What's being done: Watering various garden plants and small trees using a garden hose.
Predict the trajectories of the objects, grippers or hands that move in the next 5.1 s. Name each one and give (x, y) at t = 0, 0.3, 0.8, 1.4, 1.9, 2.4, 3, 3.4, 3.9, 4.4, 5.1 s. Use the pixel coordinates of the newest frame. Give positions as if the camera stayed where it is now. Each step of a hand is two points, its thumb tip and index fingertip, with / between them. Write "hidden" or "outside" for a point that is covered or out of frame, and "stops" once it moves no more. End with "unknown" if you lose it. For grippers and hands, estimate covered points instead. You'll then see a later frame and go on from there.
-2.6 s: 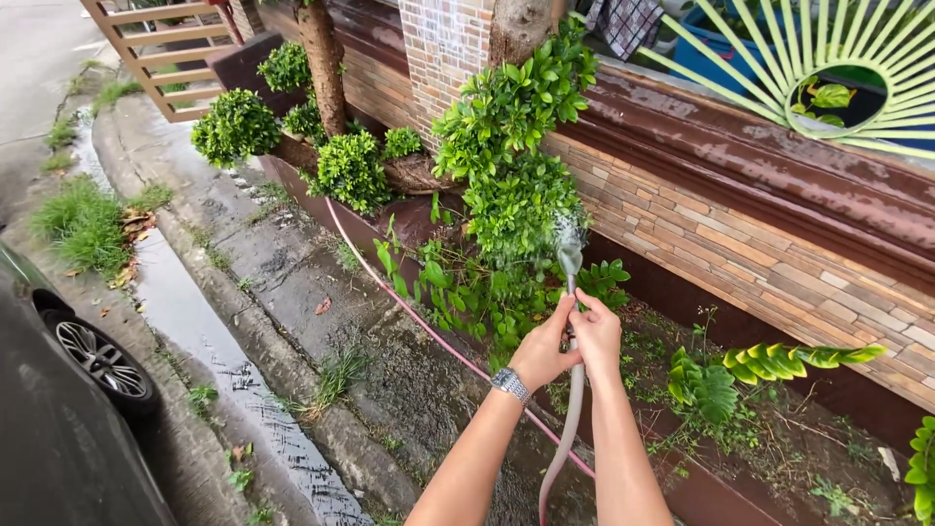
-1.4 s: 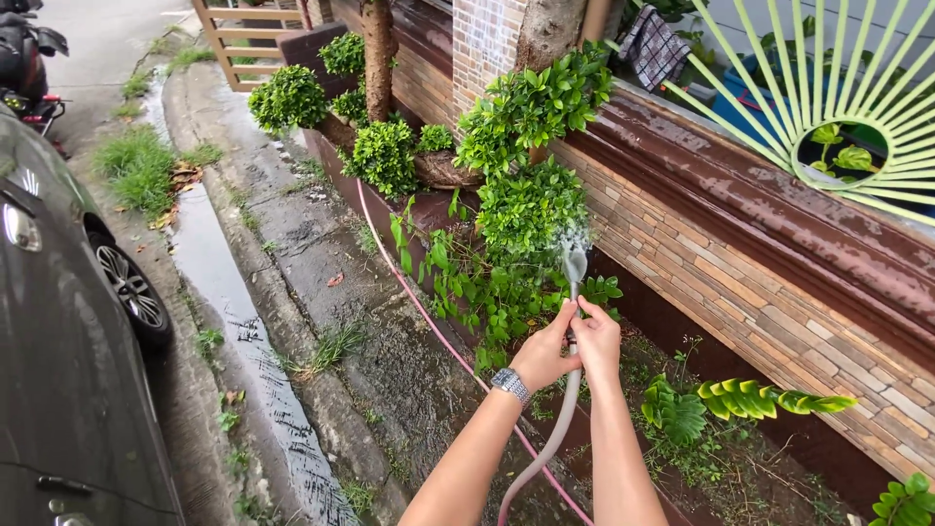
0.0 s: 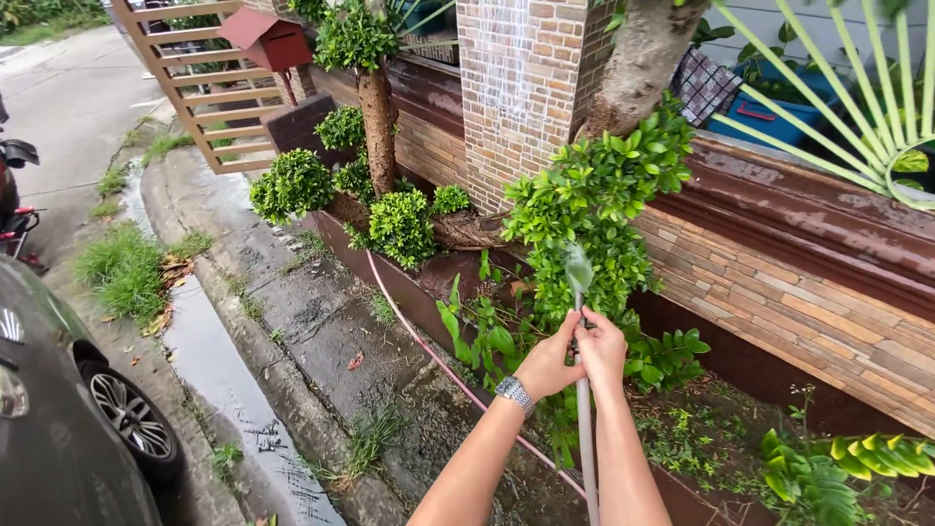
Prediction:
gray and pink garden hose: (584, 412) (553, 404) (528, 361) (507, 333) (424, 280) (379, 263) (396, 264) (405, 272) (401, 279) (362, 265) (314, 243)
left hand: (588, 368)/(574, 307) (555, 354)/(544, 295) (531, 311)/(518, 260) (506, 288)/(490, 243) (420, 240)/(414, 204) (376, 226)/(368, 194) (392, 230)/(383, 203) (402, 240)/(393, 211) (398, 247)/(391, 218) (355, 232)/(343, 204) (306, 212)/(297, 187)
right hand: (576, 323)/(583, 304) (548, 312)/(556, 293) (525, 278)/(531, 260) (501, 262)/(506, 246) (426, 222)/(433, 210) (383, 213)/(388, 201) (396, 221)/(399, 211) (405, 231)/(408, 221) (399, 241)/(403, 229) (354, 230)/(358, 216) (307, 210)/(311, 198)

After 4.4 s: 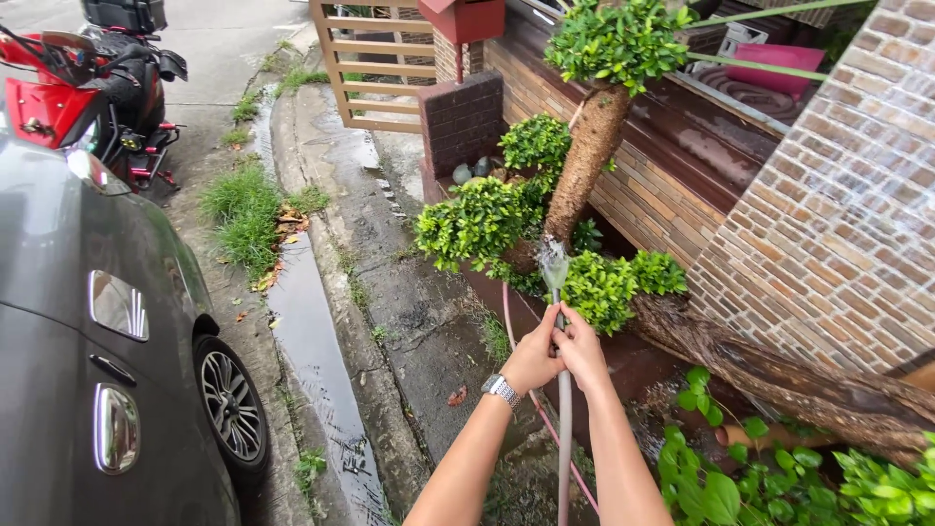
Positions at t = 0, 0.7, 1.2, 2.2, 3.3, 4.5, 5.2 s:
gray and pink garden hose: (565, 408) (484, 328) (495, 327) (597, 399) (627, 433) (638, 466) (632, 438)
left hand: (571, 359)/(557, 299) (484, 282)/(476, 235) (495, 281)/(494, 235) (614, 350)/(617, 292) (652, 388)/(663, 324) (685, 453)/(757, 408) (672, 409)/(715, 345)
right hand: (552, 329)/(558, 303) (478, 265)/(484, 244) (493, 264)/(500, 246) (610, 326)/(625, 303) (650, 355)/(666, 331) (718, 439)/(765, 444) (690, 381)/(726, 372)

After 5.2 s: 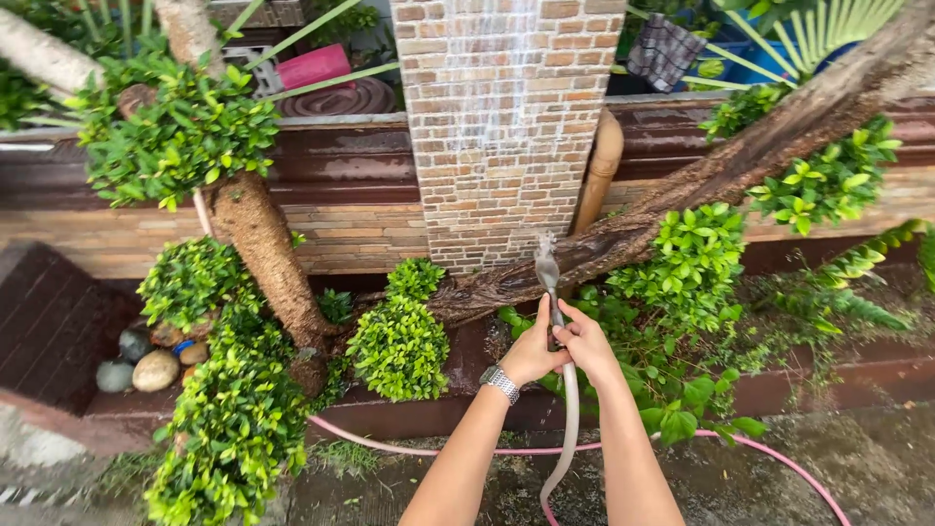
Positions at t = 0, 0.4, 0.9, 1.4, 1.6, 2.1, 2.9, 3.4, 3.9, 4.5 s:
gray and pink garden hose: (573, 403) (545, 400) (533, 400) (615, 400) (651, 407) (692, 413) (711, 419) (706, 414) (702, 413) (687, 412)
left hand: (572, 358)/(543, 292) (535, 358)/(507, 296) (518, 355)/(493, 297) (630, 350)/(620, 277) (674, 359)/(669, 283) (720, 367)/(721, 291) (740, 375)/(732, 296) (735, 370)/(724, 292) (727, 369)/(717, 293) (711, 366)/(697, 292)
right hand: (555, 329)/(559, 300) (516, 332)/(517, 304) (503, 335)/(505, 305) (615, 321)/(629, 289) (661, 329)/(675, 301) (705, 335)/(720, 309) (720, 340)/(736, 310) (711, 336)/(724, 307) (707, 335)/(719, 306) (688, 333)/(697, 305)

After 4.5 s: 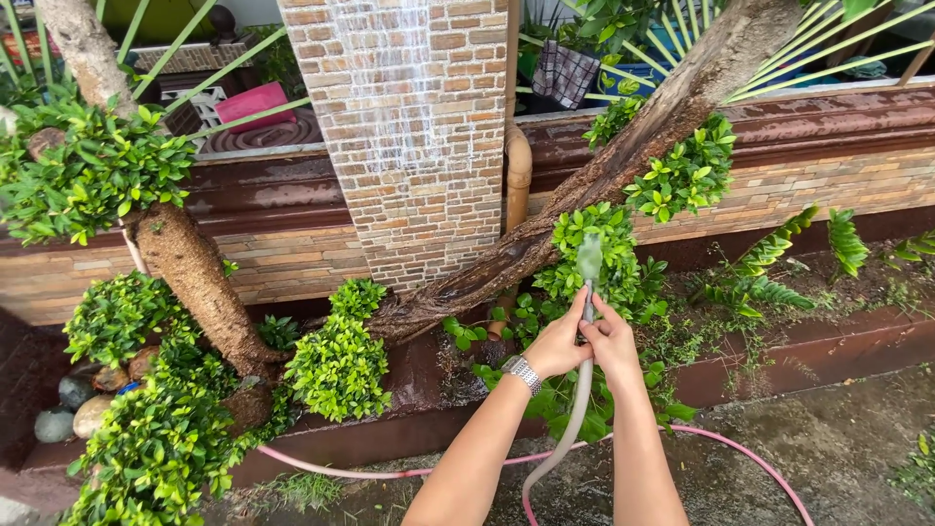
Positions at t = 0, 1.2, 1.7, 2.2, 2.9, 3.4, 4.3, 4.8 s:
gray and pink garden hose: (581, 397) (450, 420) (461, 424) (434, 429) (335, 430) (293, 434) (272, 398) (278, 362)
left hand: (596, 351)/(582, 284) (430, 380)/(390, 336) (437, 385)/(396, 339) (406, 390)/(368, 344) (296, 391)/(253, 348) (255, 404)/(207, 364) (236, 356)/(187, 323) (239, 321)/(196, 288)
right hand: (583, 324)/(593, 297) (412, 366)/(404, 337) (420, 372)/(410, 344) (385, 378)/(372, 352) (276, 382)/(263, 352) (233, 395)/(220, 369) (221, 347)/(215, 317) (225, 314)/(219, 288)

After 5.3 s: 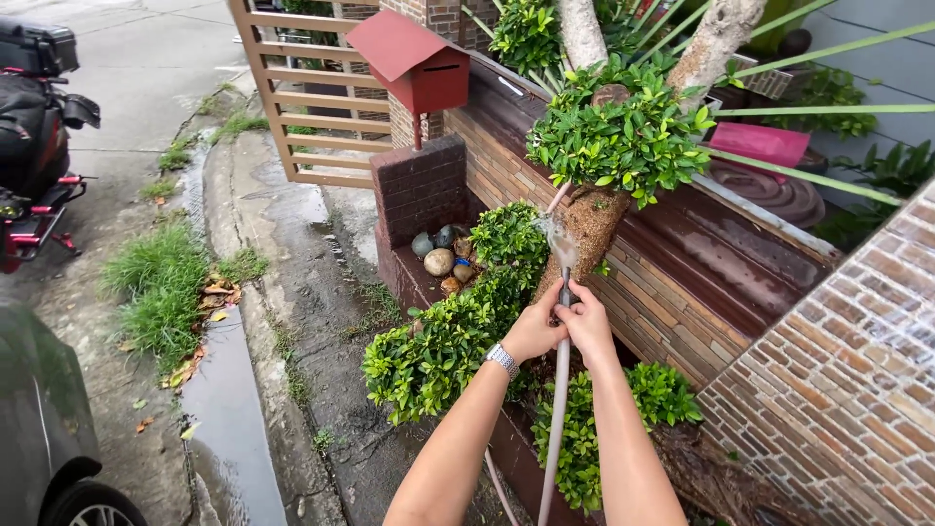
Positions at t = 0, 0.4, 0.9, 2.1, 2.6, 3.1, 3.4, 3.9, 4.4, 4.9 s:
gray and pink garden hose: (561, 383) (568, 386) (566, 389) (594, 413) (576, 413) (531, 418) (513, 428) (520, 442) (573, 519) outside
left hand: (569, 328)/(561, 277) (576, 332)/(563, 282) (574, 338)/(560, 287) (607, 364)/(598, 310) (585, 363)/(578, 308) (542, 366)/(543, 309) (528, 375)/(532, 316) (538, 387)/(541, 328) (593, 463)/(584, 390) outside/(644, 463)
right hand: (558, 306)/(568, 281) (559, 314)/(568, 285) (555, 319)/(562, 292) (589, 342)/(600, 314) (570, 340)/(581, 312) (534, 344)/(551, 317) (522, 351)/(543, 325) (531, 360)/(551, 333) (578, 426)/(594, 394) (630, 486)/(648, 454)

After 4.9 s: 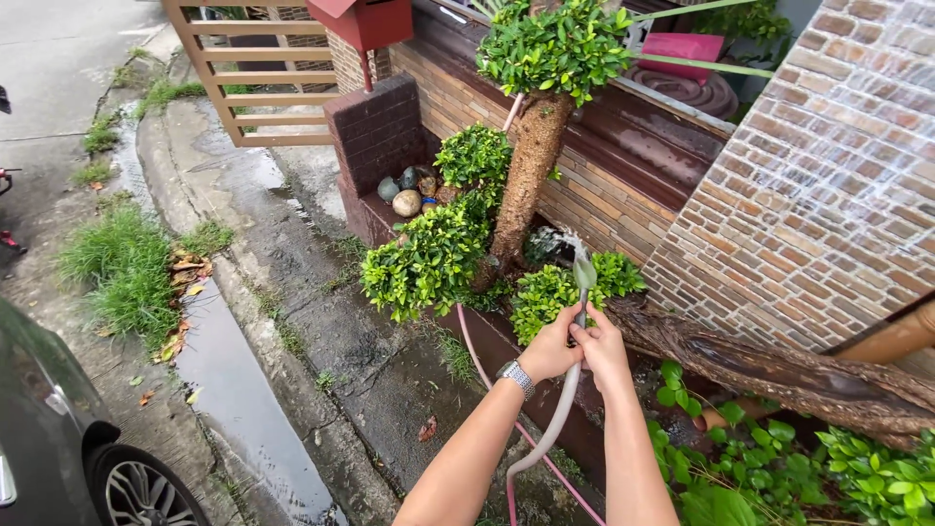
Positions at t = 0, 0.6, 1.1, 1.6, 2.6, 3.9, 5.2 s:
gray and pink garden hose: (565, 400) (576, 410) (550, 396) (506, 379) (459, 377) (572, 429) (591, 459)
left hand: (585, 348)/(579, 303) (609, 362)/(614, 324) (575, 346)/(579, 306) (513, 328)/(508, 287) (455, 327)/(443, 291) (593, 379)/(593, 337) (601, 408)/(595, 352)
right hand: (572, 326)/(585, 303) (605, 340)/(626, 323) (570, 325)/(590, 306) (503, 308)/(515, 285) (442, 312)/(450, 286) (585, 357)/(600, 334) (589, 381)/(597, 351)

